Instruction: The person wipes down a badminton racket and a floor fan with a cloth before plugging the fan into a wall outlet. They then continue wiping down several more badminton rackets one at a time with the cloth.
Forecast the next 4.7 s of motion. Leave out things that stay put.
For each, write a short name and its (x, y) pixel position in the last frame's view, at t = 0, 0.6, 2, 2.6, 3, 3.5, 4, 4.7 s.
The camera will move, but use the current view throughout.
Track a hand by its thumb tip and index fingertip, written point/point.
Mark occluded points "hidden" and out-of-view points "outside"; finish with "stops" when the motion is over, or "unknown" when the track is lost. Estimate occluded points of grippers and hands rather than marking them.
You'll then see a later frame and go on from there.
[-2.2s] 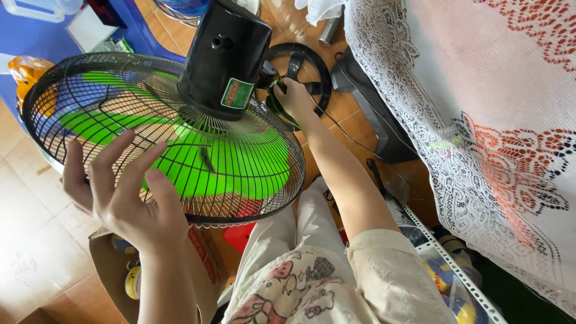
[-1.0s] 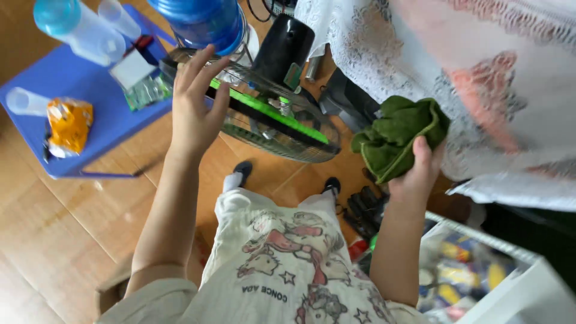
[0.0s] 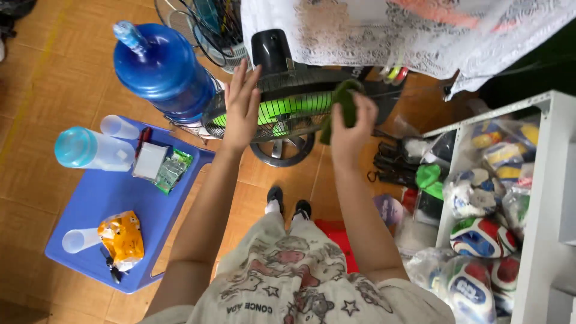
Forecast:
black floor fan with green blades: (284, 101) (267, 71) (288, 72) (293, 70) (290, 69) (284, 67) stops
dark green cloth: (342, 106) (250, 61) (296, 167) (322, 161) (341, 78) (333, 56) (328, 51) (329, 32)
left hand: (257, 91)/(259, 68) (224, 93)/(216, 65) (220, 94)/(206, 70) (232, 85)/(217, 60) (227, 83)/(222, 58) (221, 80)/(215, 56) (219, 79)/(209, 53) (215, 63)/(203, 43)
right hand: (337, 103)/(352, 91) (255, 93)/(246, 64) (294, 164)/(306, 157) (322, 156)/(339, 151) (342, 76)/(353, 47) (330, 50)/(337, 18) (324, 40)/(332, 14) (319, 14)/outside

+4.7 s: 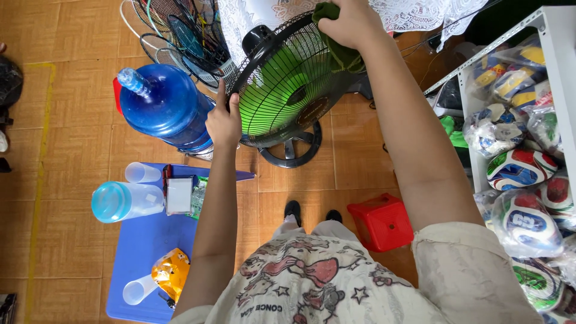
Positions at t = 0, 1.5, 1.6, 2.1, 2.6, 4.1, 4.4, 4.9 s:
black floor fan with green blades: (288, 86) (297, 86) (298, 86) (280, 68) (280, 68) hidden hidden hidden
dark green cloth: (335, 38) (332, 23) (335, 24) (365, 144) (468, 254) outside outside outside
left hand: (237, 92)/(220, 77) (237, 80)/(225, 86) (238, 79)/(224, 82) (243, 83)/(215, 66) (438, 182)/(456, 162) outside outside outside
right hand: (324, 24)/(327, 1) (317, 3)/outside (323, 4)/outside (374, 138)/(381, 132) (489, 266)/(491, 261) outside outside outside

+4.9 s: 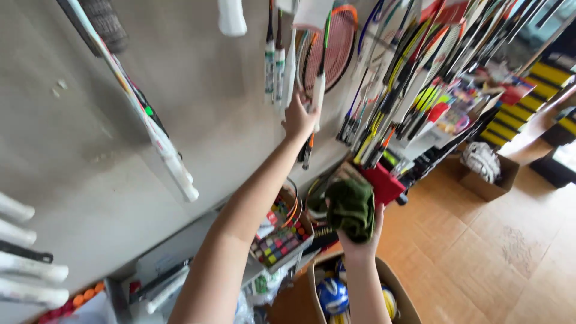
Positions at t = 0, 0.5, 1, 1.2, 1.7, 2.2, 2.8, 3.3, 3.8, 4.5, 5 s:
dark green cloth: (348, 208) (351, 215) (337, 215) (329, 217) (292, 221) (293, 208) (282, 215) (297, 195) (345, 213) (344, 179) (347, 180)
green and blue badminton racket: (326, 38) (308, 58) (313, 126) (322, 143) (321, 156) (327, 169) (313, 168) (309, 176) (271, 191) (270, 220) (260, 218)
left hand: (319, 104)/(300, 87) (313, 123)/(308, 116) (290, 186)/(296, 184) (282, 223)/(284, 224) (256, 235)/(246, 222) (264, 254)/(258, 241) (259, 252)/(254, 240) (255, 265)/(252, 255) (240, 253)/(247, 254) (236, 271)/(238, 271) (262, 220)/(261, 215)
right hand: (382, 201)/(362, 182) (382, 209)/(360, 192) (364, 206)/(345, 190) (351, 205)/(332, 195) (317, 208)/(293, 203) (298, 193)/(299, 186) (282, 216)/(292, 198) (296, 187)/(308, 180) (355, 212)/(360, 201) (353, 166)/(360, 163) (351, 171)/(364, 164)

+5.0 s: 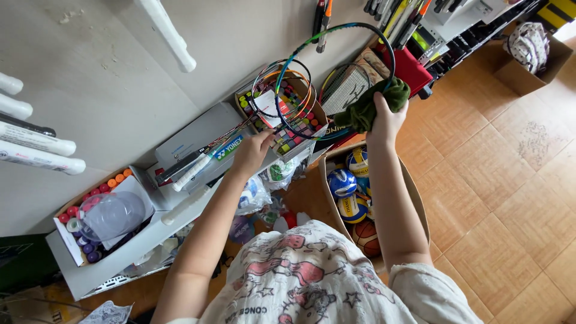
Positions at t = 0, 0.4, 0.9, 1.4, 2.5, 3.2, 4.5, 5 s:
dark green cloth: (372, 104) (380, 61) (292, 140) (375, 103) (338, 137) (322, 175) (345, 153) (359, 162)
green and blue badminton racket: (273, 133) (273, 147) (266, 150) (260, 143) (242, 125) (237, 129) (264, 165) (264, 165)
left hand: (274, 136)/(273, 131) (276, 153)/(277, 145) (280, 155)/(278, 152) (267, 147)/(266, 144) (227, 154)/(226, 150) (216, 157)/(215, 156) (323, 18)/outside outside
right hand: (378, 94)/(395, 88) (370, 76)/(381, 44) (300, 141)/(283, 132) (371, 96)/(382, 81) (350, 121)/(349, 117) (331, 163)/(333, 160) (378, 146)/(354, 134) (390, 159)/(370, 145)

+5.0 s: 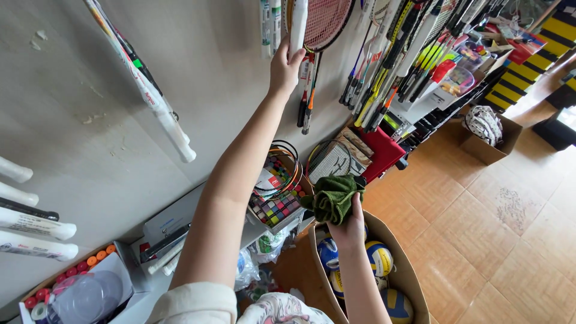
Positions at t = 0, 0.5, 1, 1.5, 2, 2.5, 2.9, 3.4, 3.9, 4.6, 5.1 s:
dark green cloth: (333, 198) (323, 200) (309, 196) (322, 187) (343, 172) (341, 181) (353, 174) (337, 175) (378, 168) (380, 141) (326, 175)
black and white badminton racket: (300, 14) (339, 120) (362, 170) (351, 173) (347, 174) (320, 166) (326, 184) (314, 179) (299, 184) (290, 210) (291, 217)
left hand: (304, 47)/(293, 28) (285, 182)/(285, 172) (261, 233)/(258, 215) (252, 240)/(251, 223) (252, 236)/(251, 233) (266, 220)/(265, 219) (274, 232)/(272, 224) (311, 173)/(314, 168) (302, 185)/(303, 179) (300, 209)/(303, 204) (315, 216)/(313, 213)
right hand: (358, 194)/(342, 182) (342, 195)/(326, 186) (316, 189)/(320, 181) (328, 178)/(331, 172) (355, 162)/(354, 159) (369, 179)/(358, 171) (365, 166)/(364, 162) (346, 168)/(345, 166) (377, 156)/(387, 151) (378, 153)/(372, 132) (327, 201)/(312, 196)

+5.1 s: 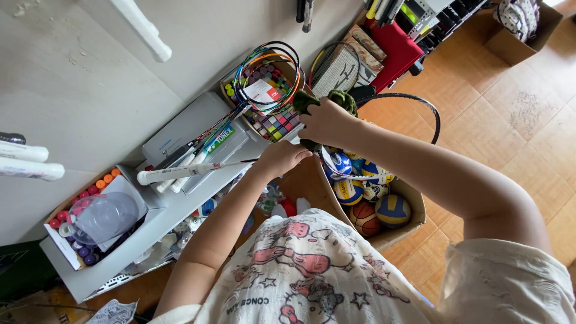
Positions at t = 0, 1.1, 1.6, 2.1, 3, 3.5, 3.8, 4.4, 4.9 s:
dark green cloth: (322, 108) (344, 122) (355, 124) (342, 142) (324, 133) (326, 87) (332, 112) (322, 128) (343, 129)
black and white badminton racket: (284, 157) (272, 129) (273, 99) (247, 94) (212, 127) stops
left hand: (310, 155)/(308, 152) (283, 127)/(283, 123) (247, 119)/(247, 113) (235, 112)/(236, 106) (254, 94)/(253, 73) outside outside outside (314, 128)/(321, 91)
right hand: (322, 138)/(306, 133) (356, 106)/(357, 103) (380, 104)/(368, 105) (361, 124)/(357, 128) (348, 120)/(334, 117) (347, 88)/(337, 77) (351, 110)/(344, 98) (339, 126)/(332, 117) (352, 129)/(341, 113)

